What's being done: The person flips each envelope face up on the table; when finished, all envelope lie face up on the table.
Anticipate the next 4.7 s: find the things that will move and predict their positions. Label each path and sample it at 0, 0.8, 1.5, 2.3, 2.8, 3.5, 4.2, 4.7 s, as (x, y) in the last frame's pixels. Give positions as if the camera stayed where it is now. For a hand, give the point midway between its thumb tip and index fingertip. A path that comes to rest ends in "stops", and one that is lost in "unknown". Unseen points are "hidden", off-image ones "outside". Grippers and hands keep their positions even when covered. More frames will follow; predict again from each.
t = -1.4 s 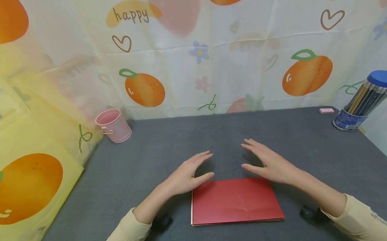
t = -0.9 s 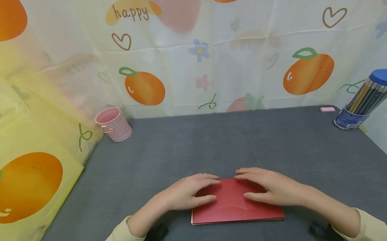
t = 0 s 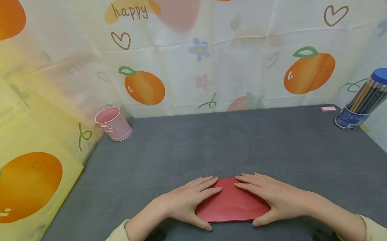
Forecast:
red envelope: (236, 199) (236, 197) (233, 182) (230, 167) (229, 166) (220, 154) (193, 137) (177, 135)
left hand: (214, 206) (213, 203) (211, 187) (198, 171) (193, 173) (184, 162) (159, 141) (145, 141)
right hand: (239, 200) (239, 199) (241, 184) (249, 165) (252, 167) (244, 158) (219, 138) (201, 135)

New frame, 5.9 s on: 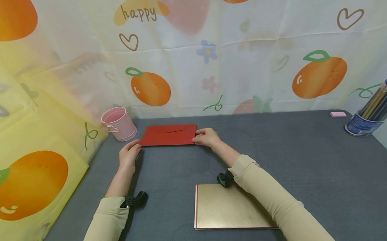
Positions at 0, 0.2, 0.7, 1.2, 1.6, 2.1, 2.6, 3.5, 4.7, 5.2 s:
gold envelope: (238, 206) (238, 206) (238, 206) (238, 206) (238, 206) (238, 206) (238, 206) (241, 205) (240, 192) (237, 182)
left hand: (136, 143) (138, 142) (141, 141) (151, 136) (182, 144) (208, 177) (223, 205) (221, 213) (218, 197) (213, 183)
right hand: (190, 136) (191, 135) (194, 134) (201, 132) (213, 143) (230, 175) (245, 198) (250, 207) (253, 194) (253, 180)

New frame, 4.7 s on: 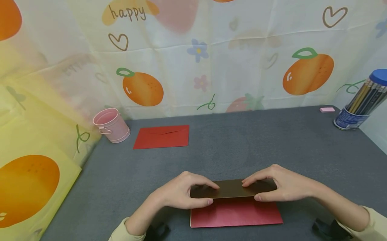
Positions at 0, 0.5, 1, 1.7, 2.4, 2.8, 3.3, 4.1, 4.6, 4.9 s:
gold envelope: (233, 189) (230, 179) (229, 173) (229, 170) (226, 152) (224, 143) (222, 138) (220, 134) stops
left hand: (212, 195) (206, 181) (200, 174) (192, 179) (189, 163) (187, 151) (185, 145) (185, 139) stops
right hand: (245, 191) (245, 177) (249, 170) (258, 179) (252, 162) (250, 149) (248, 142) (245, 136) stops

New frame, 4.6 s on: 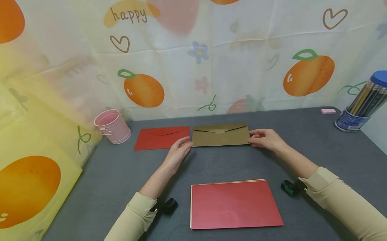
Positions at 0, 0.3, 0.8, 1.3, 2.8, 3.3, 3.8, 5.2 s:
red envelope: (235, 204) (235, 204) (235, 204) (235, 204) (235, 204) (235, 204) (234, 198) (228, 171)
left hand: (188, 140) (188, 140) (188, 141) (194, 152) (213, 210) (212, 209) (211, 202) (201, 170)
right hand: (245, 137) (246, 136) (248, 136) (246, 142) (244, 205) (244, 204) (245, 198) (246, 170)

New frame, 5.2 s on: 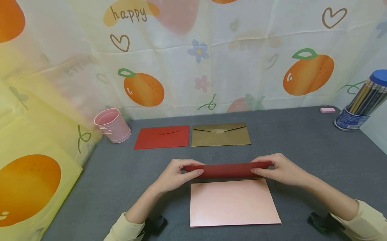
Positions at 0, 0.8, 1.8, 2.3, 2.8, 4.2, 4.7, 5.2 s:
red envelope: (227, 170) (228, 169) (233, 153) (247, 141) (267, 130) (280, 130) stops
left hand: (200, 169) (194, 175) (197, 162) (209, 145) (231, 135) (244, 125) (245, 141) (231, 164)
right hand: (246, 169) (251, 174) (260, 159) (274, 143) (291, 133) (309, 131) (302, 129) (258, 155)

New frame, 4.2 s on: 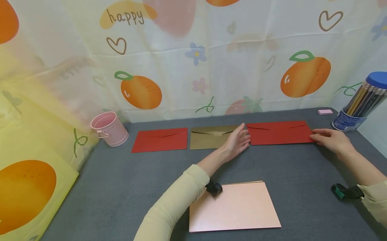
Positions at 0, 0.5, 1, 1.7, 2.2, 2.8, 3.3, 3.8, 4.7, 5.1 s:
pale pink envelope: (233, 206) (233, 206) (233, 206) (233, 206) (233, 206) (233, 206) (233, 206) (233, 202) (231, 187) (230, 180)
left hand: (242, 127) (244, 143) (230, 167) (223, 203) (220, 214) (218, 212) (219, 212) (216, 208) (204, 191) (198, 179)
right hand: (307, 133) (300, 130) (257, 158) (237, 200) (240, 208) (240, 208) (240, 207) (240, 204) (246, 189) (247, 177)

